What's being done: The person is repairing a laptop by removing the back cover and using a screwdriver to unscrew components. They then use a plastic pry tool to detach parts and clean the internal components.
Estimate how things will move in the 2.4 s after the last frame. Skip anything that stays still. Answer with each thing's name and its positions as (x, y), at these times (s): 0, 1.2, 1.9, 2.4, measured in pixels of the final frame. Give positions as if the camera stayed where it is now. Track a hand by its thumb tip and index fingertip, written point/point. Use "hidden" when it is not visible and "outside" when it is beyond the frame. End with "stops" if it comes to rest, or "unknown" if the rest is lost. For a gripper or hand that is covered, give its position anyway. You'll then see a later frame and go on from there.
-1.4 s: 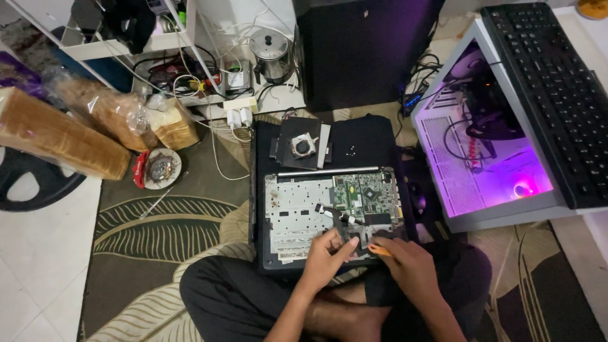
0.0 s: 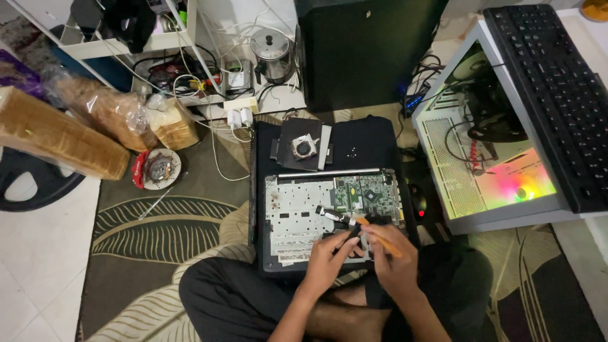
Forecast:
orange-handled tool: (380, 238) (427, 237) (423, 236) (409, 230)
black laptop heat pipe: (351, 235) (341, 222) (351, 217) (335, 235)
left hand: (357, 241)/(366, 231) (344, 230)/(353, 219) (354, 235)/(350, 239) (338, 243)/(332, 247)
right hand: (373, 237)/(365, 229) (425, 232)/(409, 234) (397, 241)/(414, 239) (395, 241)/(411, 243)

